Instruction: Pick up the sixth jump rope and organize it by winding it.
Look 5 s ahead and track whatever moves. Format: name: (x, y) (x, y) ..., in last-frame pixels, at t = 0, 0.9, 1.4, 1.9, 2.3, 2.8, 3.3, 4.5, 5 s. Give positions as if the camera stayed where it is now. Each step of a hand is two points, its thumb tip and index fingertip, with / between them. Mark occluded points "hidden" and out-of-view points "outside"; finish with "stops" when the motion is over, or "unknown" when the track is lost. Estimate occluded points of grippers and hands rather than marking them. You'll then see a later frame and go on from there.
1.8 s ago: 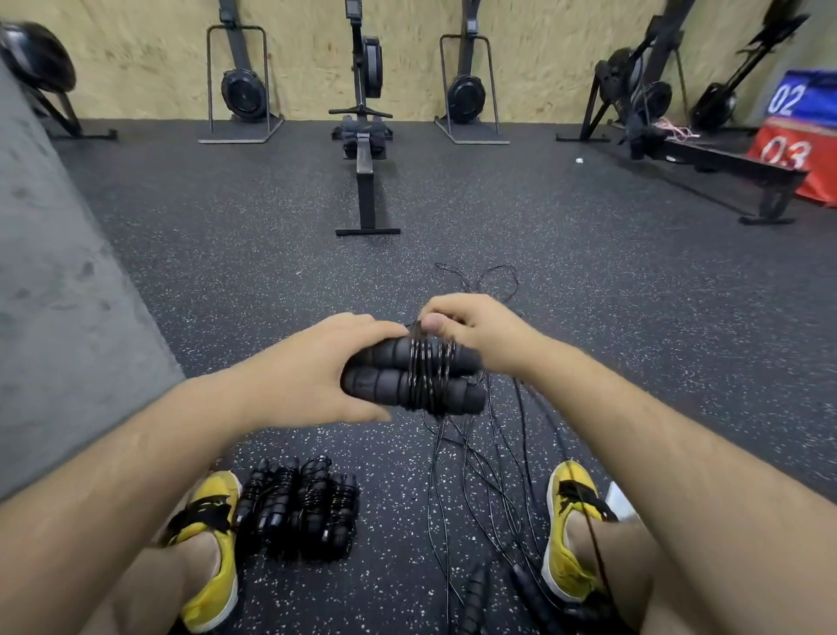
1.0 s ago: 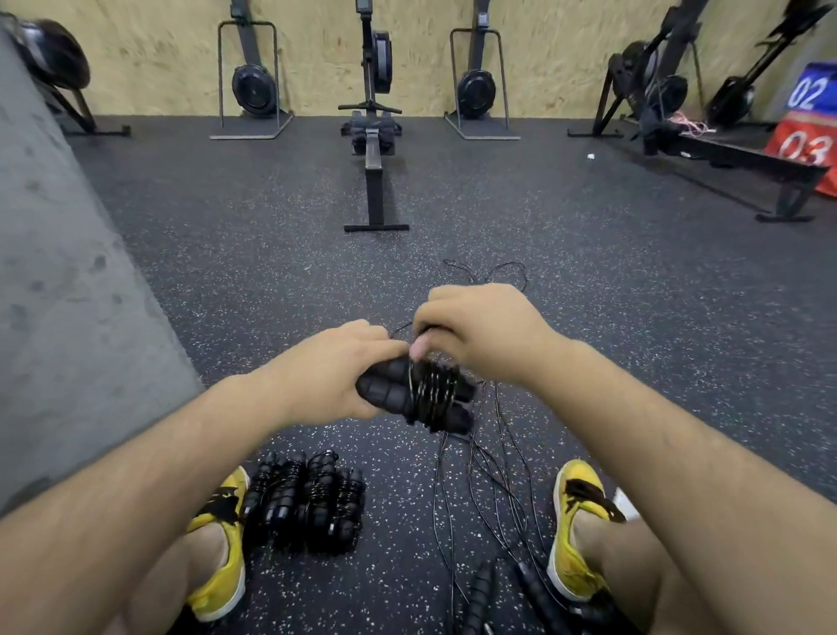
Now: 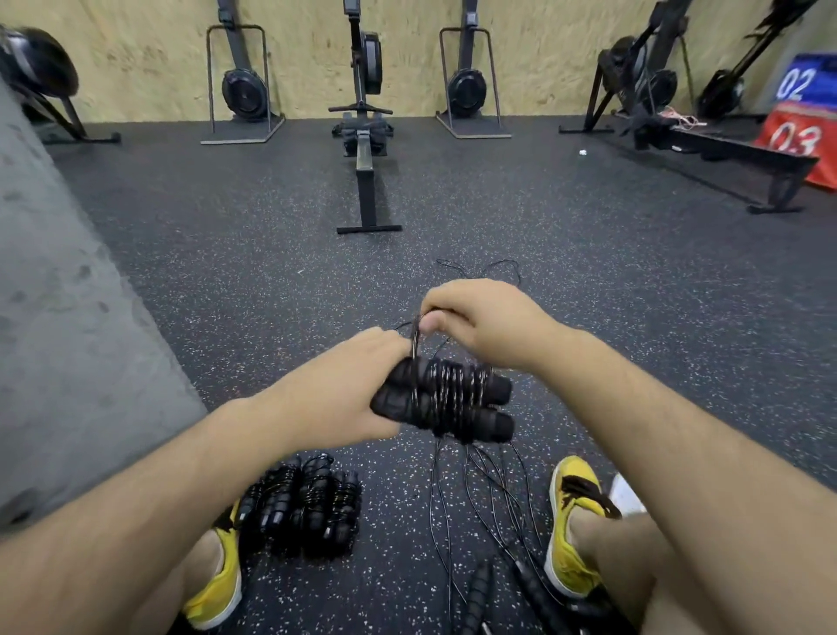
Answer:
black jump rope: (438, 398) (425, 385) (431, 369) (360, 272) (355, 253) (391, 267) (378, 273) (387, 272) (393, 263)
left hand: (396, 417)/(404, 384) (383, 406)/(385, 374) (401, 414)/(414, 367) (364, 279)/(381, 285) (340, 270)/(320, 249) (362, 282)/(376, 273) (372, 284)/(373, 295) (385, 300)/(382, 286) (395, 298)/(390, 282)
right hand: (415, 324)/(427, 332) (400, 347)/(397, 345) (404, 330)/(403, 326) (393, 301)/(381, 304) (391, 312)/(397, 259) (379, 313)/(377, 293) (398, 325)/(366, 298) (397, 304)/(412, 324) (408, 283)/(420, 295)

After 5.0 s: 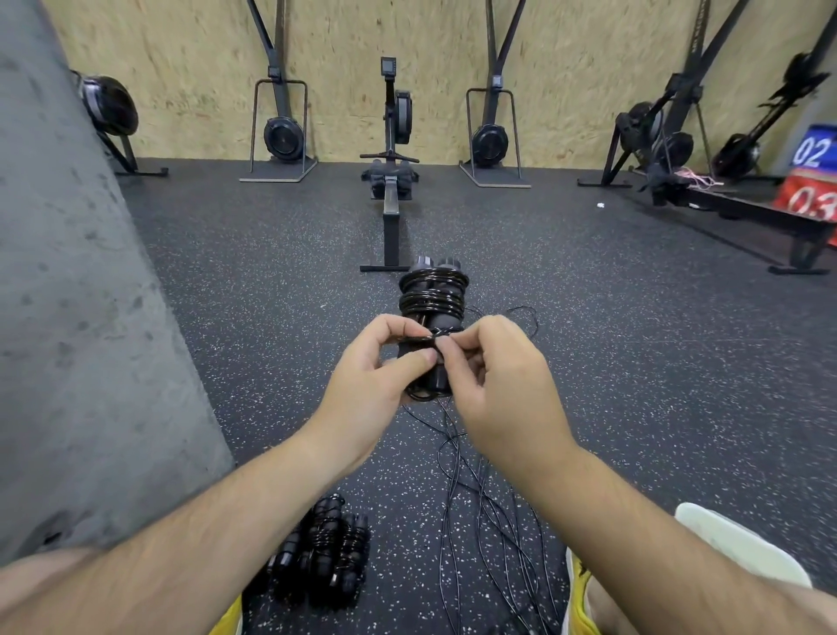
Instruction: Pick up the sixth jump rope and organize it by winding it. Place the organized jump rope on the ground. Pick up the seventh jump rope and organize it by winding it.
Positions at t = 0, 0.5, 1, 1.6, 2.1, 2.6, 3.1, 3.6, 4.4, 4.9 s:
black jump rope: (433, 321) (430, 321) (435, 322) (431, 311) (429, 317) (359, 350) (329, 454) (304, 512) (307, 528) (307, 528)
black jump rope: (445, 513) (445, 513) (445, 513) (445, 513) (445, 513) (445, 513) (445, 513) (445, 513) (467, 479) (478, 485)
left hand: (433, 354)/(429, 338) (425, 339)/(421, 331) (422, 363)/(419, 349) (441, 370)/(427, 341) (435, 377)/(424, 342) (362, 376)/(344, 350) (317, 461)/(318, 439) (303, 527)/(289, 515) (458, 615)/(440, 616) (462, 619)/(454, 625)
right hand: (446, 341)/(457, 353) (445, 348)/(459, 361) (442, 348)/(461, 362) (439, 336)/(425, 322) (445, 342)/(442, 343) (390, 354)/(385, 360) (347, 467)/(343, 472) (320, 522)/(318, 513) (483, 626)/(475, 605) outside/(481, 632)

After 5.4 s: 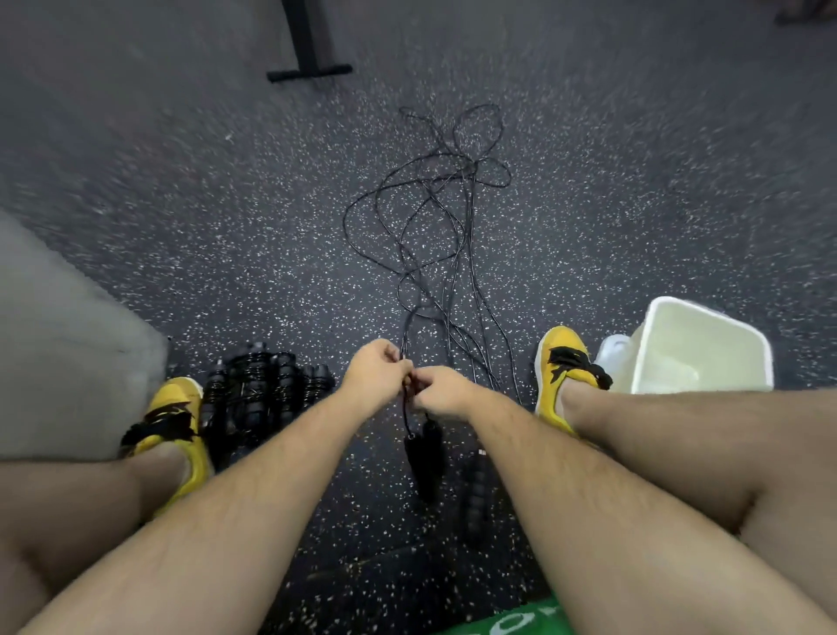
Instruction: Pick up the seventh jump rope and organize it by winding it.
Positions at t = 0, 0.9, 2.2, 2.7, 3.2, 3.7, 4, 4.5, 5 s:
black jump rope: (408, 354) (206, 102) (191, 282) (160, 214) (160, 199) (183, 217) (243, 208) (157, 226) (146, 321)
left hand: (404, 366)/(398, 362) (318, 139)/(341, 142) (300, 161)/(326, 171) (315, 195)/(330, 228) (288, 144)/(338, 199) (273, 67)/(305, 94) (371, 239)/(370, 238) (234, 41)/(278, 60) (302, 164)/(314, 167)
right hand: (415, 411)/(407, 406) (351, 225)/(337, 235) (326, 262)/(319, 277) (314, 120)/(306, 147) (295, 151)/(300, 175) (318, 242)/(310, 247) (319, 84)/(308, 94) (304, 183)/(291, 194) (288, 180)/(288, 159)

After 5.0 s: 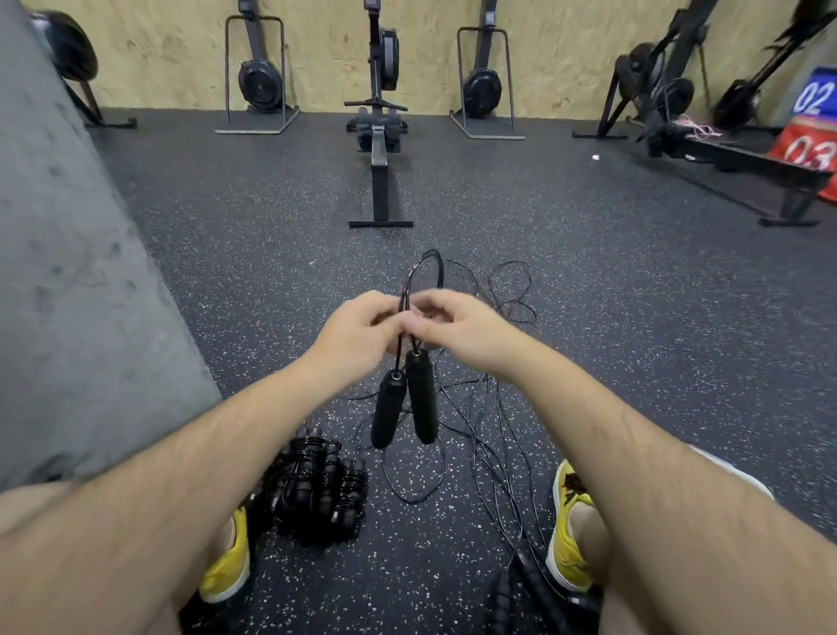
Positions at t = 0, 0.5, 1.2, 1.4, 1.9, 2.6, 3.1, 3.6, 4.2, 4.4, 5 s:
black jump rope: (405, 386) (405, 371) (420, 367) (415, 350) (410, 324) (385, 285) (406, 294) (387, 304) (404, 316) (400, 320) (406, 291)
left hand: (417, 316)/(421, 317) (400, 275)/(409, 291) (385, 385)/(424, 302) (389, 372)/(395, 315) (398, 349)/(394, 300) (380, 312)/(366, 278) (401, 324)/(417, 261) (393, 342)/(395, 276) (426, 357)/(404, 276) (423, 351)/(404, 297) (430, 324)/(407, 272)
right hand: (407, 323)/(404, 309) (386, 345)/(393, 334) (396, 380)/(405, 353) (396, 377)/(416, 330) (421, 354)/(436, 297) (343, 366)/(367, 309) (327, 364)/(312, 350) (434, 323)/(437, 339) (434, 309)/(453, 324) (435, 319)/(440, 316) (421, 337)/(412, 345)

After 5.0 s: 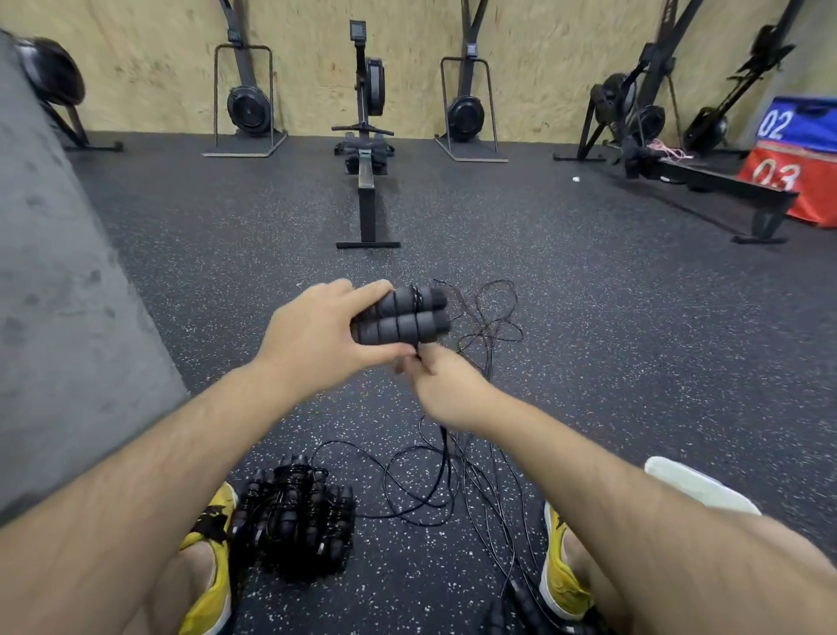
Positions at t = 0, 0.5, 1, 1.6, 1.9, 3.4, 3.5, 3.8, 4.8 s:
black jump rope: (390, 318) (383, 382) (388, 333) (420, 389) (406, 342) (430, 400) (431, 372) (397, 350) (387, 358)
left hand: (414, 351)/(391, 299) (393, 417)/(386, 361) (390, 374)/(390, 302) (409, 434)/(425, 363) (389, 371)/(388, 337) (408, 434)/(410, 390) (409, 416)/(416, 353) (364, 367)/(373, 342) (345, 376)/(354, 344)
right hand: (406, 363)/(397, 371) (417, 356)/(423, 355) (397, 400)/(404, 416) (439, 337)/(442, 344) (403, 395)/(406, 404) (432, 342)/(434, 348) (443, 366)/(442, 376) (378, 430)/(395, 442) (376, 427)/(391, 431)

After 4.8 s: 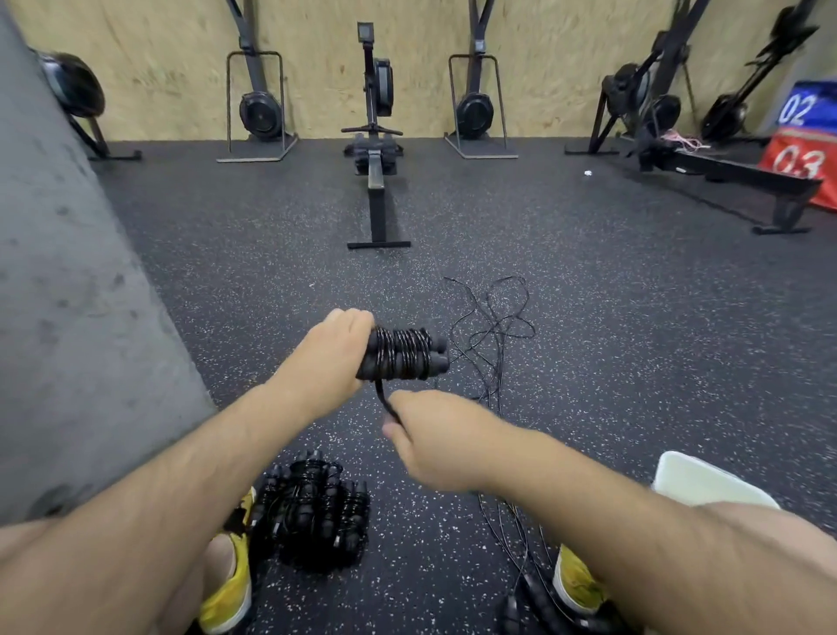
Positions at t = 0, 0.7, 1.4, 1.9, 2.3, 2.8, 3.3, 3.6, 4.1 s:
black jump rope: (396, 354) (396, 293) (386, 309) (382, 301) (357, 292) (355, 314) (338, 311) (349, 312) (346, 316)
left hand: (356, 371)/(364, 340) (413, 327)/(389, 317) (376, 305)/(386, 272) (366, 293)/(381, 261) (360, 312)/(351, 252) (351, 325)/(363, 305) (328, 323)/(349, 310) (348, 333)/(353, 305) (348, 334)/(358, 327)
right hand: (386, 419)/(400, 423) (418, 320)/(412, 320) (385, 359)/(381, 308) (394, 326)/(398, 336) (380, 322)/(374, 298) (358, 332)/(355, 330) (348, 335)/(350, 333) (356, 335)/(351, 338) (363, 333)/(357, 332)

